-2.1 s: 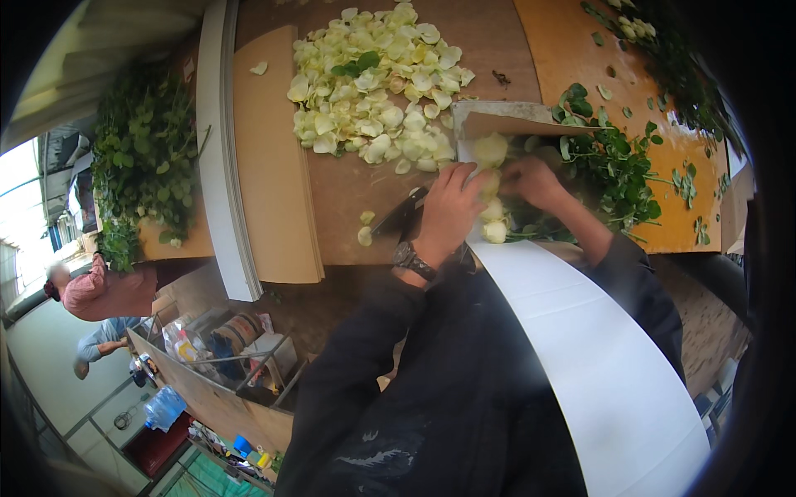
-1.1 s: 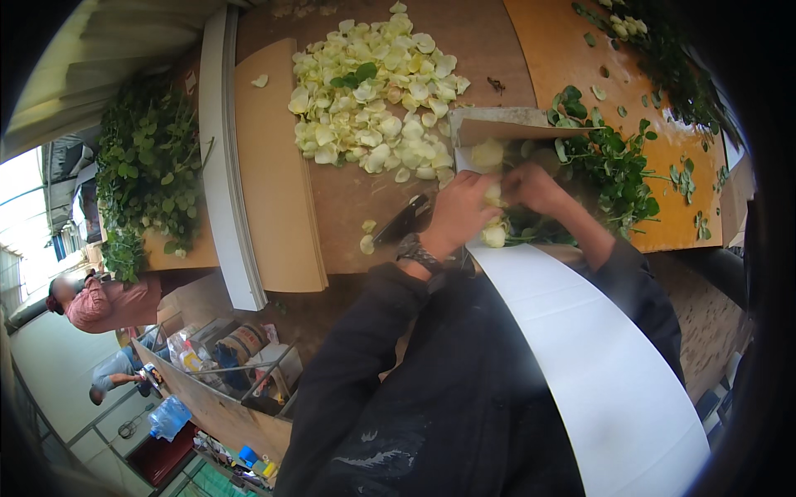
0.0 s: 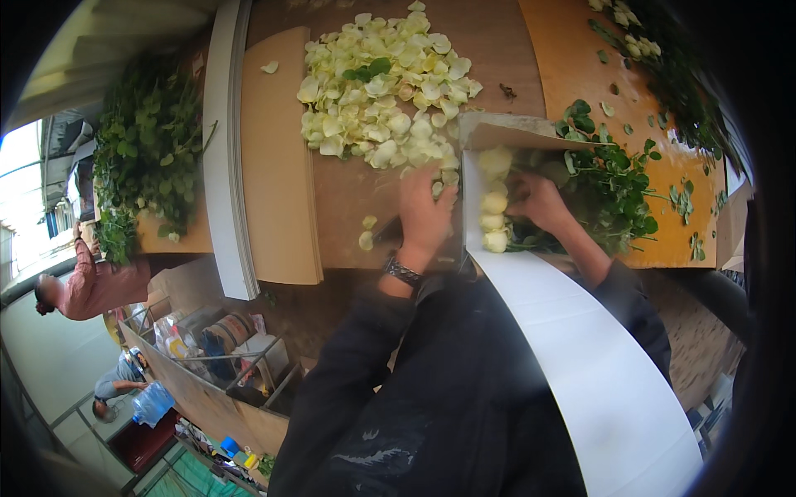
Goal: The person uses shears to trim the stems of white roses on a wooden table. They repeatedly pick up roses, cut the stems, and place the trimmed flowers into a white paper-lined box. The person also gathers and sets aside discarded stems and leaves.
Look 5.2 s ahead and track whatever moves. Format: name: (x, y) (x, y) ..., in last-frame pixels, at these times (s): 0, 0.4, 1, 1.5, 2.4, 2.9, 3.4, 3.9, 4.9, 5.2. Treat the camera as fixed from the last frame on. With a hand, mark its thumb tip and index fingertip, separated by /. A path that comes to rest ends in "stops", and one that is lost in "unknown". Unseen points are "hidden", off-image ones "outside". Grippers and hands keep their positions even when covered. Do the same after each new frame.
left hand: (452, 186)/(437, 164) (512, 193)/(496, 185) (448, 172)/(450, 158) (486, 202)/(478, 192) (454, 195)/(445, 204) (503, 216)/(501, 201) (511, 209)/(508, 190) (514, 205)/(510, 186) (499, 222)/(500, 199) (496, 224)/(497, 198)
right hand: (510, 211)/(509, 187) (511, 214)/(511, 197) (514, 207)/(515, 196) (520, 203)/(521, 197) (515, 205)/(517, 196) (517, 202)/(515, 197) (528, 188)/(522, 178) (540, 162)/(535, 133) (532, 185)/(521, 166) (537, 175)/(526, 160)

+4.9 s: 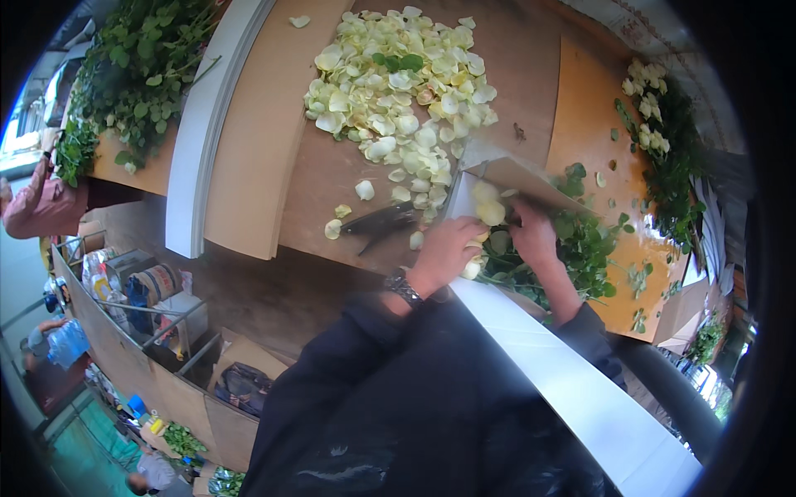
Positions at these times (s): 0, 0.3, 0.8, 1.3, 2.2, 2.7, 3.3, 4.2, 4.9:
left hand: (476, 251)/(484, 229) (473, 251)/(482, 228) (480, 238)/(475, 194) (496, 224)/(490, 175) (575, 443)/(608, 432) (495, 289)/(504, 274) (474, 256)/(477, 228) (469, 214)/(468, 195) (459, 212)/(458, 204)
right hand: (514, 225)/(509, 205) (523, 219)/(519, 202) (512, 233)/(508, 218) (530, 197)/(533, 184) (514, 209)/(515, 181) (510, 228)/(512, 200) (504, 226)/(507, 198) (497, 275)/(497, 252) (487, 276)/(493, 252)

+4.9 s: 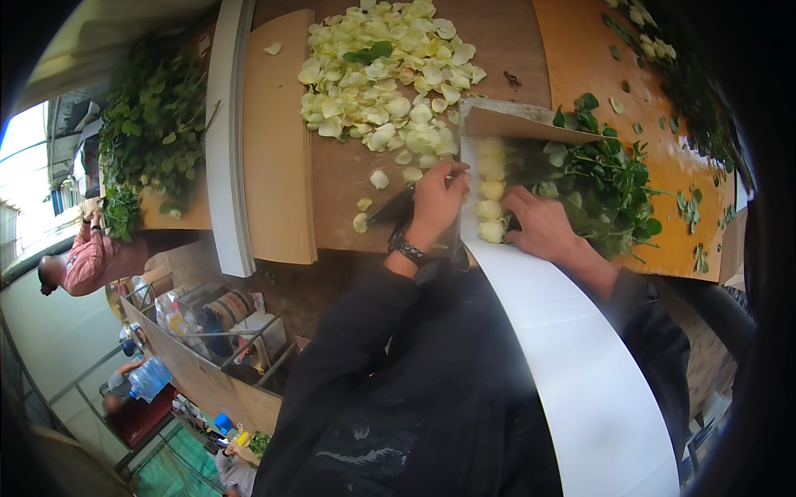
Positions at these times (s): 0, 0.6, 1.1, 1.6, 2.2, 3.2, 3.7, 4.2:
long white cardboard strip: (568, 339) (568, 339) (568, 339) (568, 339) (568, 339) (592, 197) (567, 113) (551, 122)
black plier stapler: (394, 210) (394, 210) (394, 210) (394, 210) (394, 210) (394, 210) (394, 210) (410, 203)
left hand: (466, 176)/(465, 169) (474, 187)/(475, 184) (487, 205)/(480, 199) (454, 176)/(454, 171) (478, 171)/(477, 158) (505, 209)/(501, 209) (490, 159)/(483, 176) (416, 226)/(398, 197)
right hand: (511, 236)/(511, 208) (507, 235)/(509, 206) (508, 233)/(511, 205) (523, 198)/(517, 173) (516, 187)/(505, 151) (578, 200)/(569, 188) (533, 204)/(522, 151) (515, 227)/(503, 156)

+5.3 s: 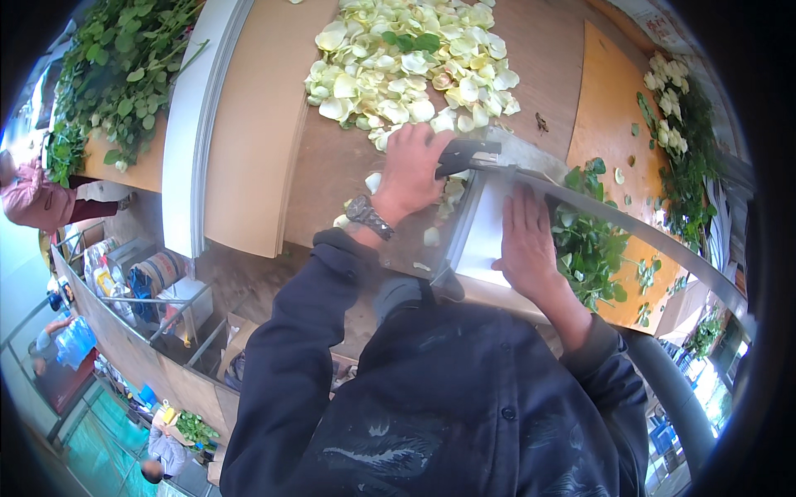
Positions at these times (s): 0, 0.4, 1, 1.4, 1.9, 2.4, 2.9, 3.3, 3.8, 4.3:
long white cardboard strip: (597, 211) (603, 211) (640, 213) stops
black plier stapler: (458, 157) (469, 155) (415, 143) (344, 184) (316, 320) (483, 224) stops
single leafy rose stem: hidden hidden hidden (684, 213) (684, 213) (683, 215) (738, 243) (732, 262) (695, 233) (656, 270)
loose sprig of rose leaves: hidden (649, 274) (649, 274) (649, 274) (649, 274) (649, 274) (649, 274) (649, 274) (649, 274) (603, 317)
left hand: (439, 170)/(455, 137) (439, 156)/(449, 142) (399, 159)/(404, 125) (353, 209)/(323, 183) (322, 316)/(297, 312) (452, 277)/(427, 258) (535, 262)/(530, 239) (596, 256)/(599, 241) (618, 257)/(619, 248) (604, 259)/(605, 249)
right hand: (496, 263)/(511, 198) (496, 264)/(511, 199) (558, 246)/(566, 220) (654, 213)/(654, 209) (655, 183)/(656, 173) (668, 203)/(671, 196) (748, 255)/(750, 245) (742, 259)/(740, 252) (704, 249)/(701, 255) (605, 328)/(605, 320)

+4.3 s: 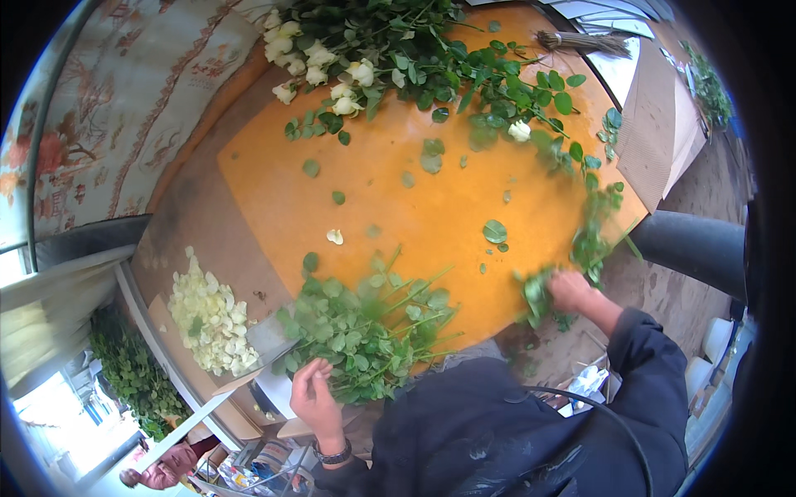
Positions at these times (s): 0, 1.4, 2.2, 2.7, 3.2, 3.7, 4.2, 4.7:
bunch of white roses: (408, 83) (415, 65) (398, 83) (412, 110) (421, 102) (417, 167) (373, 175) (372, 196)
left hand: (317, 371)/(318, 360) (328, 370)/(327, 360) (328, 371)/(326, 361) (329, 368)/(327, 356) (332, 360)/(330, 349) (430, 191)/(398, 142) (438, 201)/(392, 141) (438, 224)/(413, 182)
right hand: (557, 297)/(553, 286) (428, 68)/(411, 60) (405, 93)/(386, 83) (421, 113)/(404, 111) (446, 114)/(431, 104) (457, 180)/(450, 161) (425, 166)/(406, 110) (421, 189)/(391, 116)

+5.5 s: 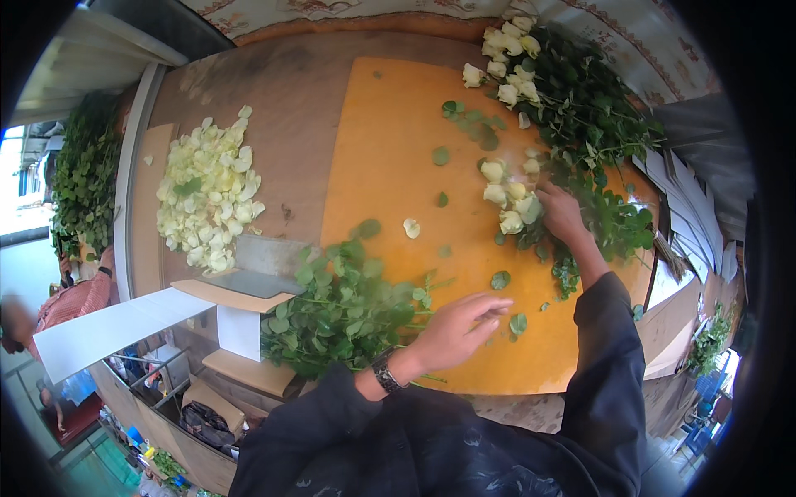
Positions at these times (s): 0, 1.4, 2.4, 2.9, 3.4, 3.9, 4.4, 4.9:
bunch of white roses: (560, 205) (660, 292) (564, 437) outside outside outside (339, 465) (343, 363)
left hand: (494, 321)/(506, 301) (528, 295)/(536, 275) (465, 428)/(486, 405) outside outside outside (255, 480)/(223, 457) (261, 389)/(245, 374)
right hand: (551, 208)/(537, 192) (679, 317)/(681, 262) (559, 442)/(577, 429) outside (363, 495)/(342, 491) (346, 494)/outside (349, 460)/(313, 465) (366, 372)/(330, 343)

